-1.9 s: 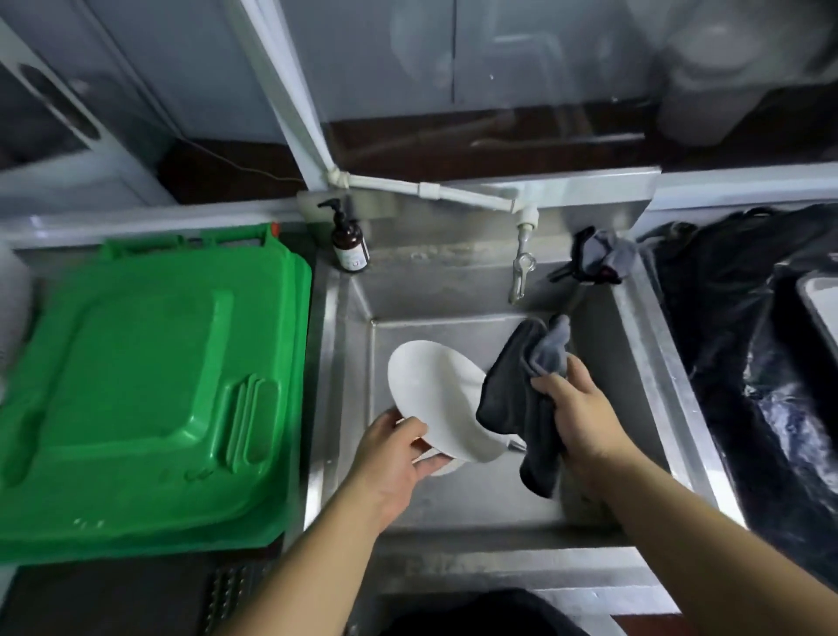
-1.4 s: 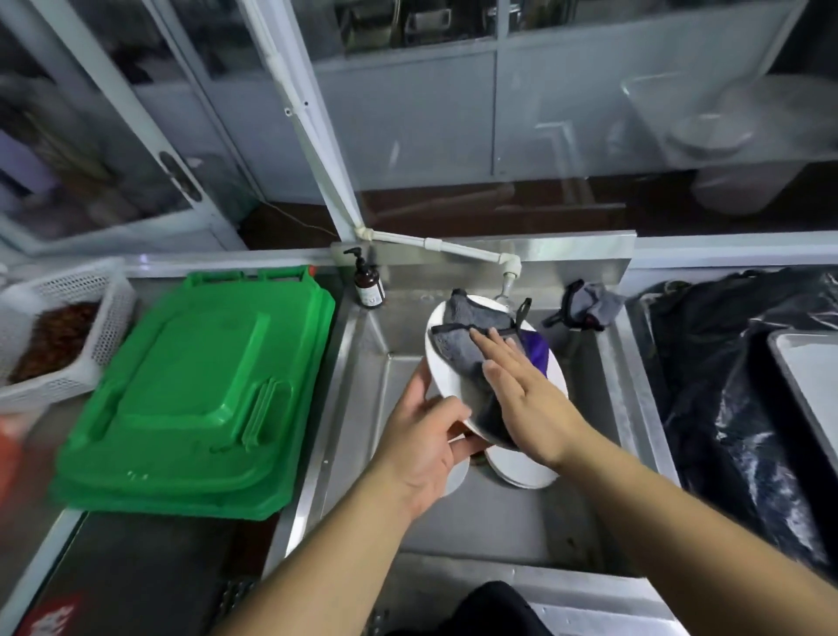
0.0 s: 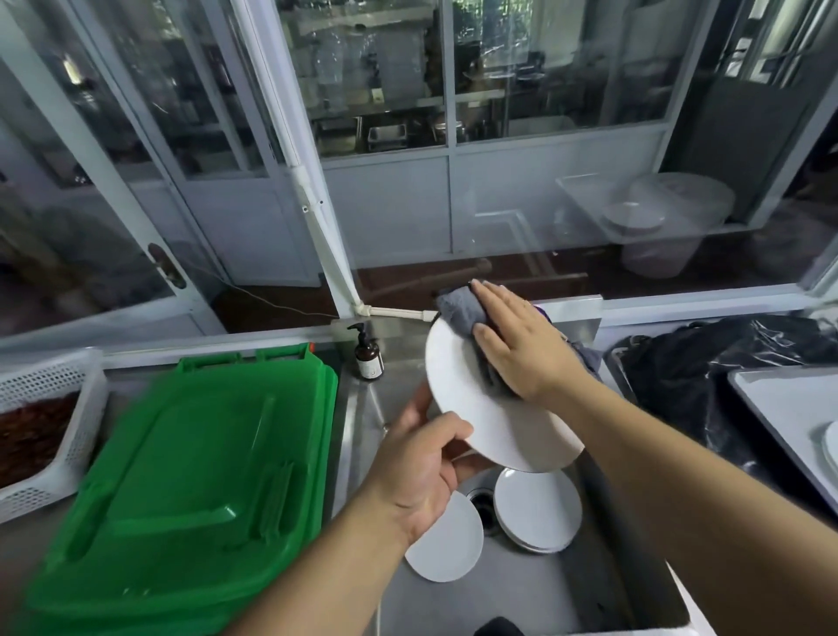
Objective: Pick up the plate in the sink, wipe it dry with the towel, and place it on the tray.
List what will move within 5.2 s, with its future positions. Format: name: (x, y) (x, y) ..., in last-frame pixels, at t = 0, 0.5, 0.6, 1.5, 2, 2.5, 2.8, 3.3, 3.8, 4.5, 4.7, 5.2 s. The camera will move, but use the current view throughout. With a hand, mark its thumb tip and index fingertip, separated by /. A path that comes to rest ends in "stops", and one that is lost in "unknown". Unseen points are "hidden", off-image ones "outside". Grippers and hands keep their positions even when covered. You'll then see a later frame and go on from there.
white round plate: (501, 391) (493, 392) (494, 394) (470, 368) (485, 391) (482, 380) (487, 395) (486, 378) (474, 367) (477, 374) (468, 355) (483, 373)
dark gray towel: (482, 328) (545, 371) (553, 375) (520, 404) (548, 385) (529, 419) (551, 393) (528, 419) (534, 392) (542, 378) (508, 403) (547, 381)
left hand: (476, 434)/(478, 377) (450, 432)/(452, 371) (449, 430)/(455, 373) (417, 367)/(438, 389) (436, 350)/(452, 362) (447, 386)/(452, 403) (430, 347)/(440, 365) (459, 383)/(463, 402) (418, 341)/(436, 358) (418, 337)/(439, 357) (428, 367)/(452, 377) (425, 342)/(441, 347)
right hand: (477, 325)/(477, 282) (514, 329)/(522, 338) (517, 347)/(518, 346) (511, 365)/(508, 378) (529, 357)/(527, 364) (522, 382)/(510, 393) (533, 358)/(530, 366) (523, 383)/(513, 396) (525, 349)/(524, 366) (530, 345)/(531, 355) (507, 370)/(498, 391) (532, 347)/(530, 354)

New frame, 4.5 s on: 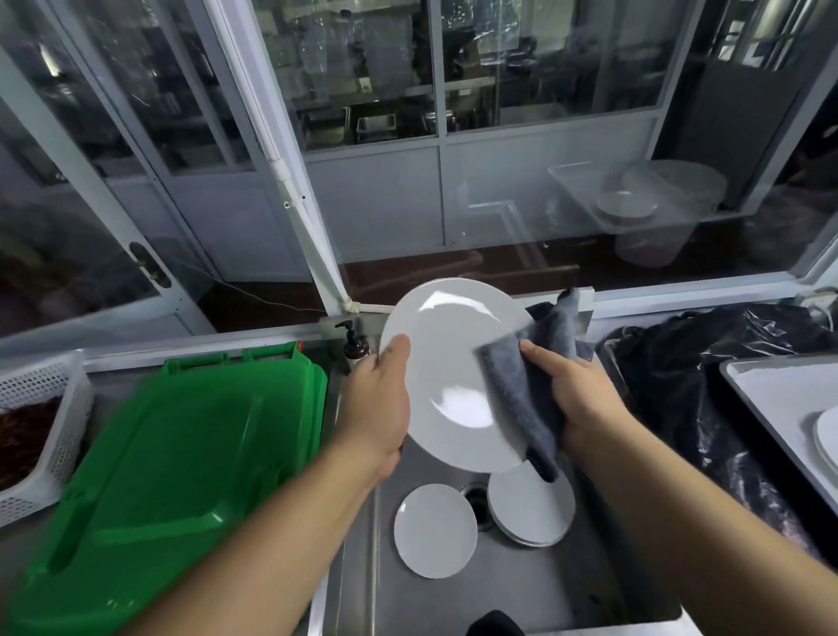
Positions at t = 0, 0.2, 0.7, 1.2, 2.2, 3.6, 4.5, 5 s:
white round plate: (462, 375) (453, 355) (468, 374) (461, 373) (457, 354) (474, 368) (447, 392) (419, 405)
dark gray towel: (530, 378) (496, 403) (535, 381) (512, 411) (518, 383) (516, 383) (527, 427) (524, 417)
left hand: (400, 339)/(422, 359) (410, 371)/(436, 380) (406, 345)/(424, 348) (437, 387)/(438, 391) (412, 361)/(424, 347) (495, 421)/(493, 346) (404, 386)/(400, 379) (384, 389)/(379, 372)
right hand: (517, 344)/(519, 353) (494, 369)/(486, 391) (519, 346)/(518, 353) (507, 368)/(503, 379) (513, 362)/(525, 360) (501, 314)/(467, 340) (528, 348)/(489, 351) (519, 381)/(487, 383)

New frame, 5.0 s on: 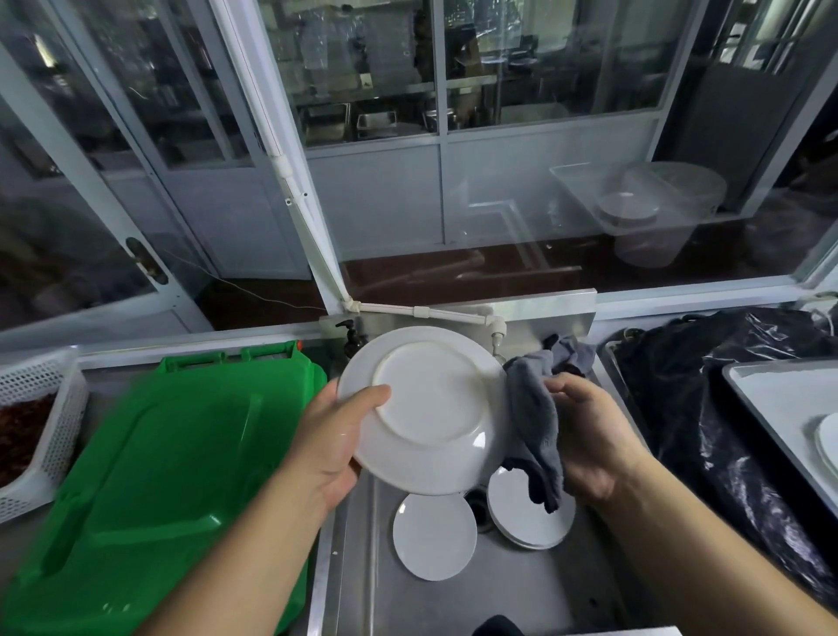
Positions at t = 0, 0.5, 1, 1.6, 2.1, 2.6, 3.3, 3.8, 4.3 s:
white round plate: (426, 409) (443, 380) (457, 393) (458, 378) (444, 367) (458, 384) (468, 380) (467, 395) (468, 372)
dark gray towel: (533, 422) (524, 399) (556, 402) (549, 406) (516, 402) (550, 398) (560, 399) (560, 409) (541, 409)
left hand: (389, 392)/(384, 375) (426, 383)/(416, 363) (433, 377)/(429, 350) (446, 383)/(436, 358) (449, 383)/(428, 365) (440, 368)/(426, 339) (421, 351)/(431, 341) (396, 348)/(426, 343) (441, 380)/(445, 359)
right hand: (528, 385)/(495, 387) (514, 354)/(489, 368) (534, 347)/(508, 350) (535, 347)/(513, 347) (513, 353)/(487, 358) (535, 341)/(500, 348) (541, 340)/(509, 342) (540, 355)/(508, 358) (535, 361)/(501, 365)

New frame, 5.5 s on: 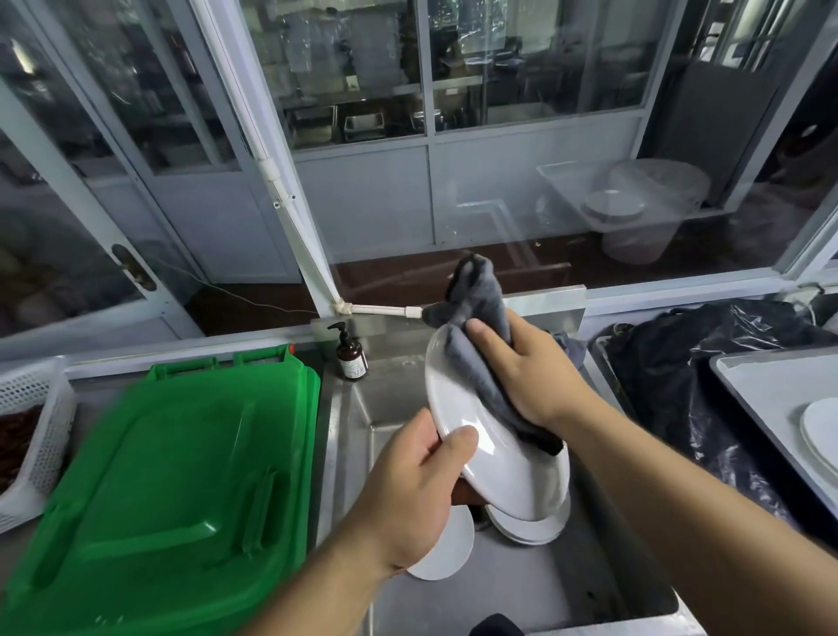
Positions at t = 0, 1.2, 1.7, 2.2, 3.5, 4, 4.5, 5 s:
white round plate: (498, 426) (484, 388) (493, 422) (618, 519) outside outside outside outside
dark gray towel: (484, 341) (558, 440) (588, 489) outside hidden outside outside outside
left hand: (474, 432)/(483, 433) (496, 466)/(505, 403) (414, 423)/(432, 419) (530, 478)/(561, 480) outside outside outside outside
right hand: (471, 322)/(463, 330) (536, 397)/(518, 391) (554, 440)/(555, 451) (728, 582)/(713, 585) unknown

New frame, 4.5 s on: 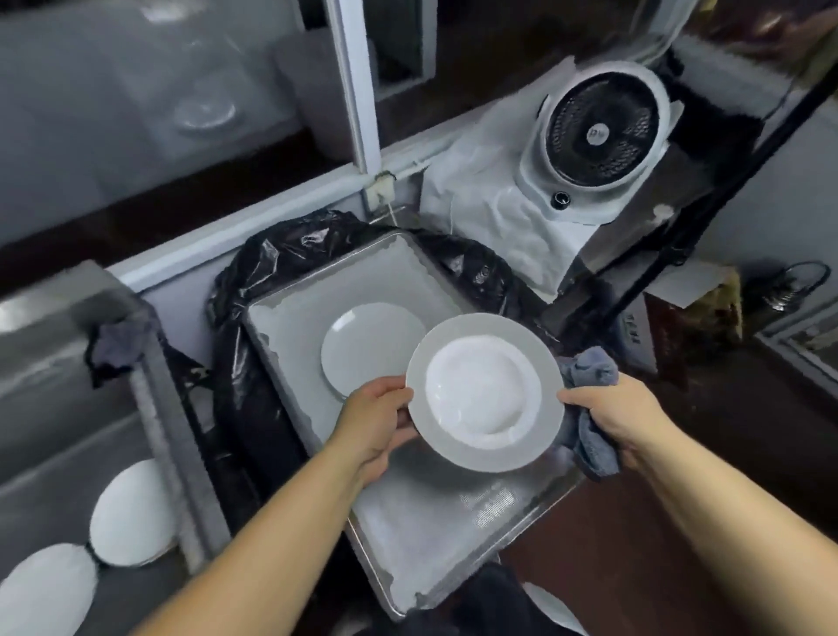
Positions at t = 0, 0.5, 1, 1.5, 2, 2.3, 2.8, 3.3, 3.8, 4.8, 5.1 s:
white round plate: (484, 392) (398, 368) (377, 355) (374, 353) (374, 350) (374, 350) (374, 350) (374, 350) hidden hidden hidden
dark gray towel: (589, 412) (471, 350) (441, 337) (436, 336) (459, 346) (459, 369) (363, 479) outside outside outside outside
left hand: (409, 397)/(416, 386) (338, 403)/(351, 396) (321, 386)/(330, 393) (317, 378)/(332, 382) (322, 394)/(336, 393) (342, 432)/(328, 417) (280, 620)/(267, 580) outside outside outside outside
right hand: (557, 394)/(568, 382) (454, 348)/(461, 341) (431, 325)/(434, 322) (420, 315)/(429, 322) (450, 332)/(458, 336) (445, 364)/(448, 359) (385, 487)/(376, 492) outside outside outside outside

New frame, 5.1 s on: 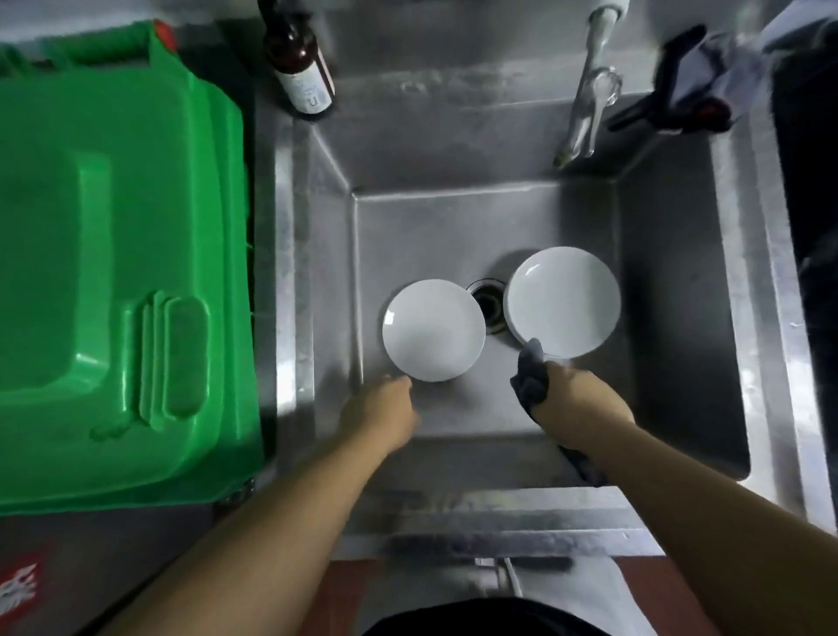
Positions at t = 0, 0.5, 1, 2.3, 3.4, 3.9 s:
white round plate: (433, 329) (433, 329) (436, 329) (635, 334) (602, 263) (513, 170)
dark gray towel: (534, 386) (522, 380) (521, 389) (662, 345) hidden outside
left hand: (404, 404)/(408, 385) (396, 362)/(396, 367) (401, 359)/(396, 351) (578, 445)/(592, 326) unknown
right hand: (543, 392)/(538, 389) (520, 386)/(525, 380) (519, 391)/(528, 393) (681, 484)/(557, 302) unknown

